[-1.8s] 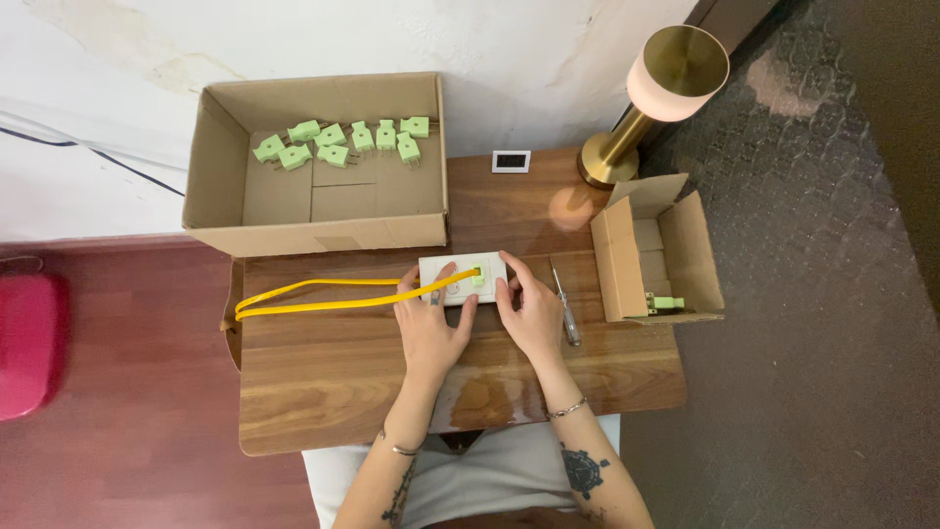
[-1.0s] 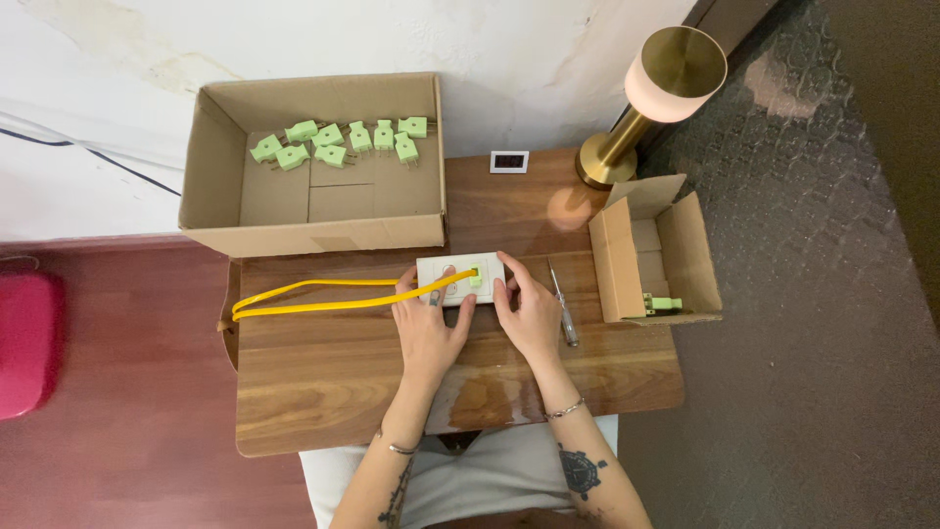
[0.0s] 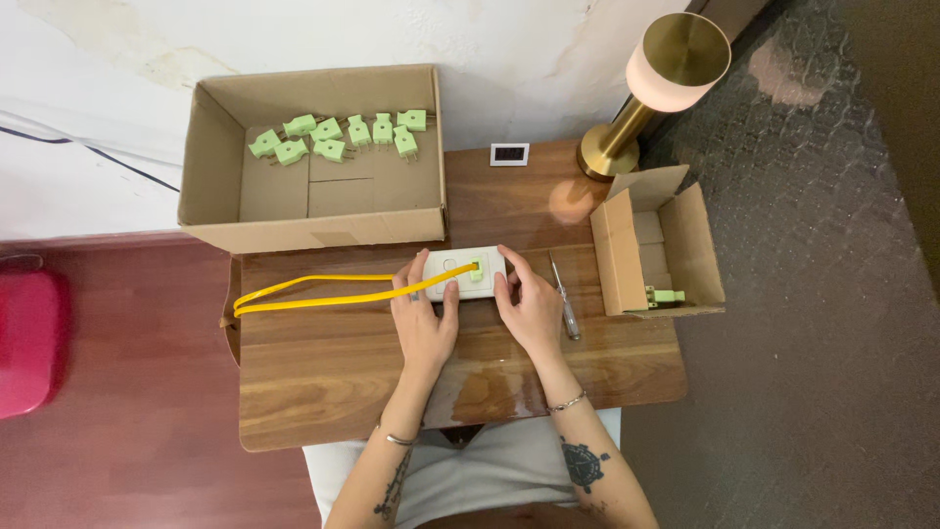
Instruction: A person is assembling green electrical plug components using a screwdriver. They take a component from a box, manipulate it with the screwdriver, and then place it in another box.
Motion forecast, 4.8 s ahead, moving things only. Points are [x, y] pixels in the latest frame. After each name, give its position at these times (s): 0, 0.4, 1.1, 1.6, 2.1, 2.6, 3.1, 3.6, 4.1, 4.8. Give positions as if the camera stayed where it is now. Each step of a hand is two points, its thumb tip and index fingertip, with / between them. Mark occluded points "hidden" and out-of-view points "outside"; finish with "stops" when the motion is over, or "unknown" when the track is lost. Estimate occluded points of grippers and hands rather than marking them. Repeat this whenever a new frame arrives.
left hand: [449, 280]/[421, 247] [446, 282]/[406, 244] [448, 281]/[417, 245] [449, 280]/[419, 244] [460, 281]/[434, 250] [485, 291]/[442, 247] [483, 292]/[443, 248] stops
right hand: [496, 275]/[496, 246] [496, 275]/[495, 248] [495, 277]/[495, 248] [495, 275]/[495, 246] [495, 276]/[495, 246] [502, 271]/[501, 244] [487, 280]/[489, 249] [461, 274]/[466, 248] [467, 272]/[465, 251] [466, 272]/[465, 256]

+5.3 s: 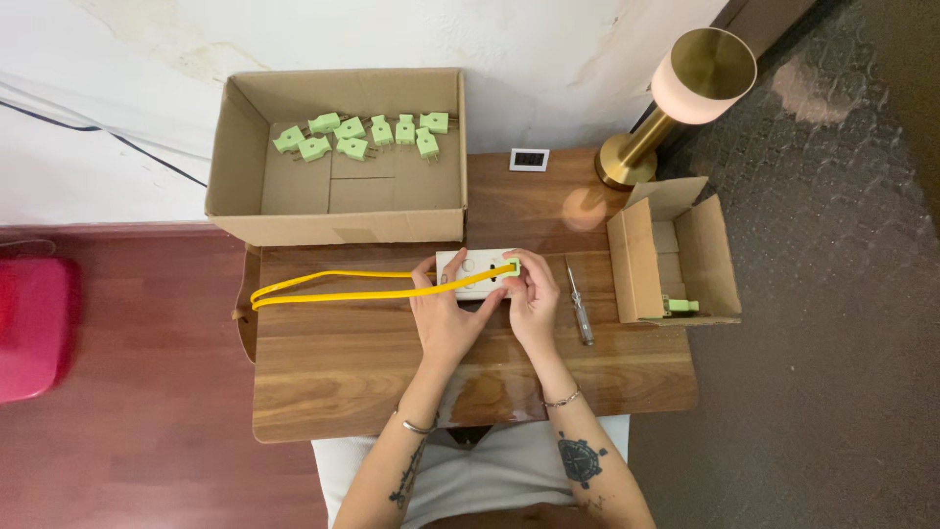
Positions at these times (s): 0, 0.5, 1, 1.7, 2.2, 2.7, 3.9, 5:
green plug on cable: [513, 266] [518, 272] [519, 310] [526, 336] stops
yellow cable: [342, 297] [345, 300] [341, 314] [335, 321] stops
clear-handled screwdriver: [579, 306] [579, 306] [579, 306] [579, 306] [578, 300] [578, 311] [557, 318] [549, 318]
left hand: [499, 295]/[461, 248] [495, 295]/[460, 259] [520, 343]/[510, 344] [523, 344]/[520, 323] stops
right hand: [503, 270]/[503, 254] [505, 274]/[512, 256] [506, 316]/[509, 300] [530, 346]/[526, 321] [574, 320]/[588, 314] [571, 324]/[585, 328] [541, 317]/[548, 315] [523, 317]/[533, 310]

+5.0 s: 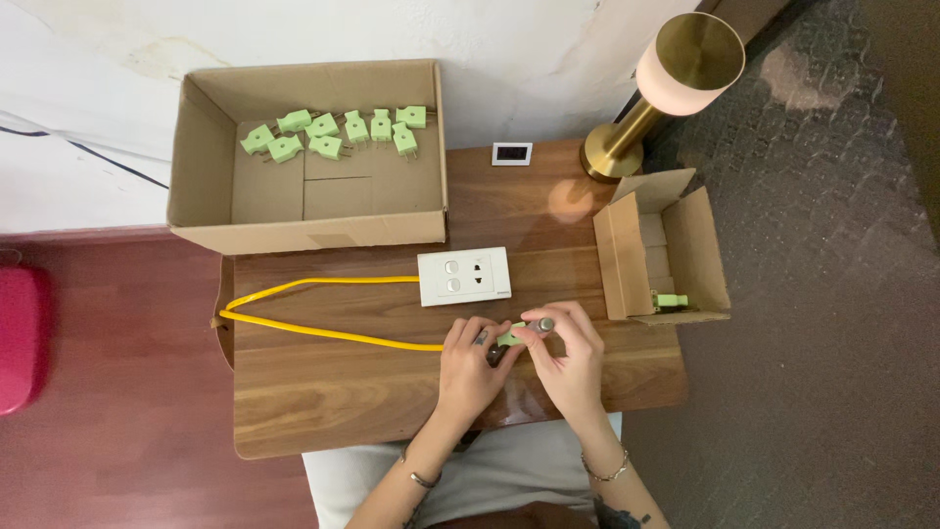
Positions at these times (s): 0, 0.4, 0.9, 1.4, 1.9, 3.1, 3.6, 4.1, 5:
right hand: [510, 323]/[519, 316] [508, 329]/[521, 313] [510, 325]/[529, 321] [503, 334]/[507, 324] [528, 327]/[514, 304] [504, 344]/[513, 330] [517, 337]/[513, 299] [525, 329]/[511, 324] [506, 345]/[510, 335]

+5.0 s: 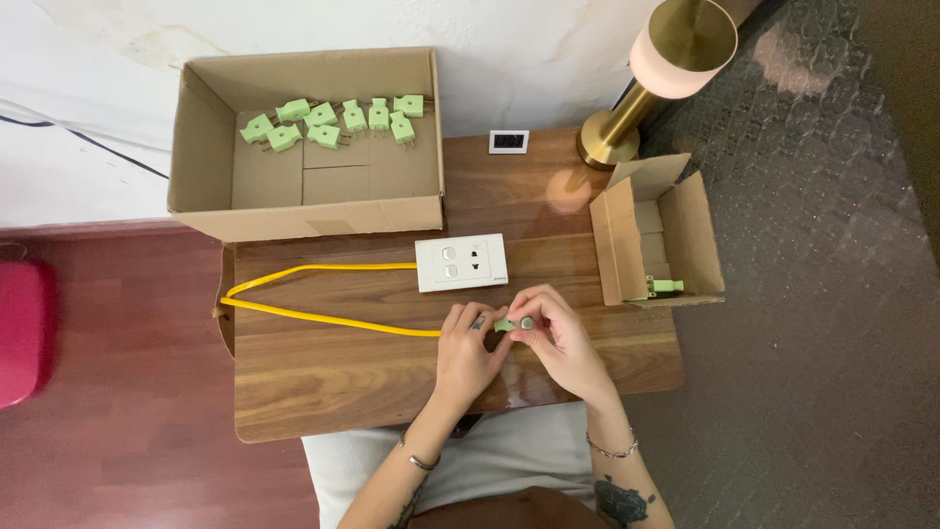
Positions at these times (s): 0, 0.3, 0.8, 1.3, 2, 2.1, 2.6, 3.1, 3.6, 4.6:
clear-handled screwdriver: [521, 323] [521, 316] [523, 320] [522, 315] [527, 305] [526, 306] [529, 308] stops
right hand: [503, 328]/[508, 318] [520, 315]/[501, 305] [504, 327]/[509, 313] [512, 323]/[508, 293] [527, 313]/[517, 279] [520, 319]/[518, 277] [528, 310]/[515, 296] [508, 322]/[518, 304] [525, 310]/[507, 291] [513, 324]/[517, 293]

